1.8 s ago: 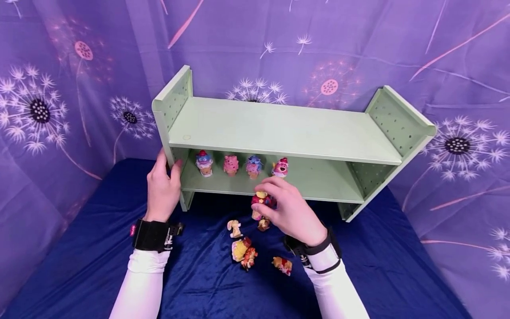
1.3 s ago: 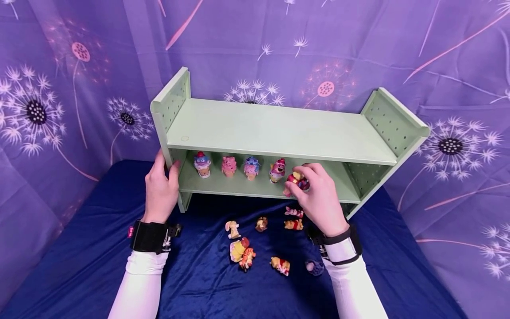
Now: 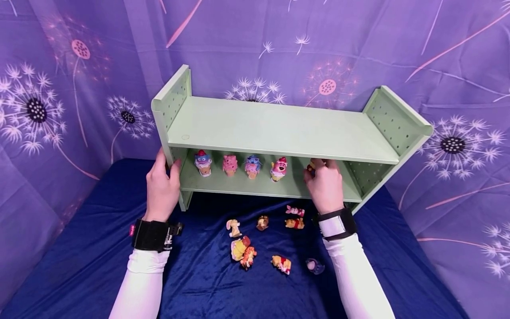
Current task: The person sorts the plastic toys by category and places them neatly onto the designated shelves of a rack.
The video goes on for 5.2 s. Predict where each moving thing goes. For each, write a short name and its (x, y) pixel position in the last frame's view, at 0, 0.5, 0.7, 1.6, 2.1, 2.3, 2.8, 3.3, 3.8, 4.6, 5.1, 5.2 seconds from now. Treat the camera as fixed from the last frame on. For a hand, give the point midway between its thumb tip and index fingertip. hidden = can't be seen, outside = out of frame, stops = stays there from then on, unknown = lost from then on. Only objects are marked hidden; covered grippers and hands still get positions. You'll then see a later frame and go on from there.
white and red ice cream figurine: (240, 248) (240, 248) (240, 248) (240, 248) (240, 248) (240, 248) (240, 248) hidden hidden hidden (242, 241) (248, 242)
right hand: (310, 167) (306, 170) (306, 170) (309, 171) (300, 192) (285, 202) (241, 233) (224, 253) (234, 259) (240, 257) (242, 251) (246, 250)

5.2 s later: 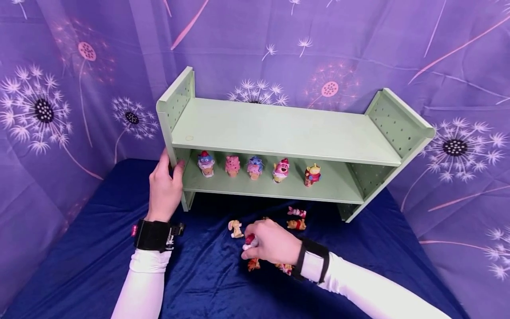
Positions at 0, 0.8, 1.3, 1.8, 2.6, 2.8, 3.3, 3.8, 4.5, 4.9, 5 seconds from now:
white and red ice cream figurine: (250, 242) (315, 217) (348, 190) (343, 176) (347, 172) (345, 173) (343, 174) (343, 173) (337, 179) (333, 182) (335, 182)
right hand: (248, 250) (309, 217) (340, 185) (338, 172) (343, 169) (341, 171) (339, 171) (339, 171) (337, 172) (331, 176) (331, 180)

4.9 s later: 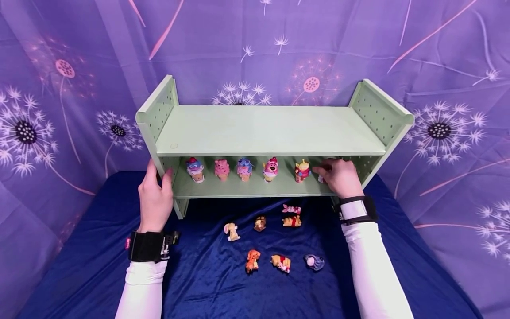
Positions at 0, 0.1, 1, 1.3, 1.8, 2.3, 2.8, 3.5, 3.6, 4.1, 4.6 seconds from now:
white and red ice cream figurine: (322, 176) (323, 177) (334, 179) (332, 175) hidden hidden hidden (332, 171) stops
right hand: (320, 171) (320, 175) (334, 180) (333, 178) (330, 174) (326, 176) (324, 173) (342, 177) (342, 179) (338, 198) (316, 221)

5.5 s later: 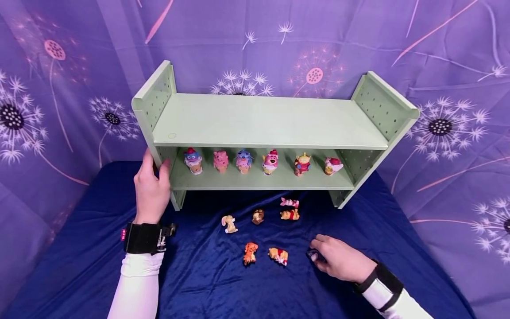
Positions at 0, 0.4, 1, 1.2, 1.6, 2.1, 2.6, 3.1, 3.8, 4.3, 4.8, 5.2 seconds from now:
Eeyore figurine: (313, 255) (315, 255) (317, 244) (318, 236) (317, 215) (285, 166) (208, 116) (175, 107) (174, 113) (173, 114) (174, 114) (181, 115)
right hand: (317, 259) (322, 260) (319, 245) (317, 237) (313, 215) (281, 166) (204, 116) (179, 110) (177, 120) (173, 121) (170, 119) (166, 105)

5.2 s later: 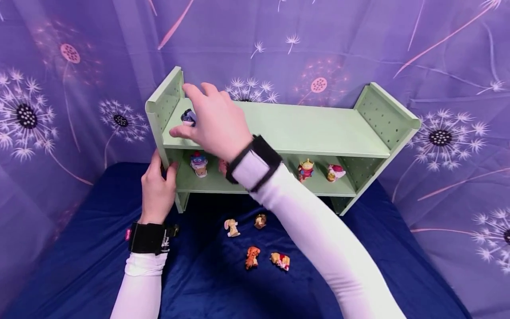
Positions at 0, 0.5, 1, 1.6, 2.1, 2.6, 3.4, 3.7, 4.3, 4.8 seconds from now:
yellow rabbit figurine: (231, 228) (231, 228) (231, 228) (231, 228) (231, 228) (231, 228) (232, 232) (233, 239) (234, 237) (241, 113)
right hand: (179, 109) (218, 162) (266, 193) (286, 193) (258, 205) (228, 224) (234, 226) (231, 234) (236, 242) (236, 116)

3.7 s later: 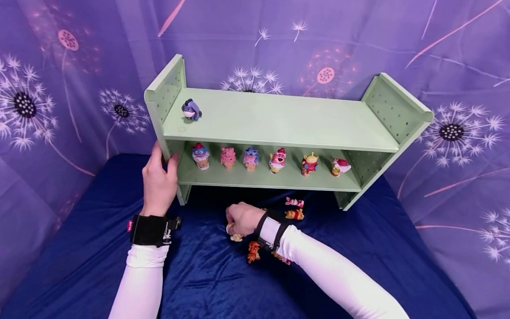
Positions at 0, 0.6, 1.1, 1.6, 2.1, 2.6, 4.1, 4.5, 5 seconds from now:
yellow rabbit figurine: (234, 233) (235, 233) (244, 104) (225, 104) (224, 113) stops
right hand: (233, 228) (237, 238) (239, 108) (223, 92) (221, 103) (218, 105) (263, 214) (271, 254) (278, 261)

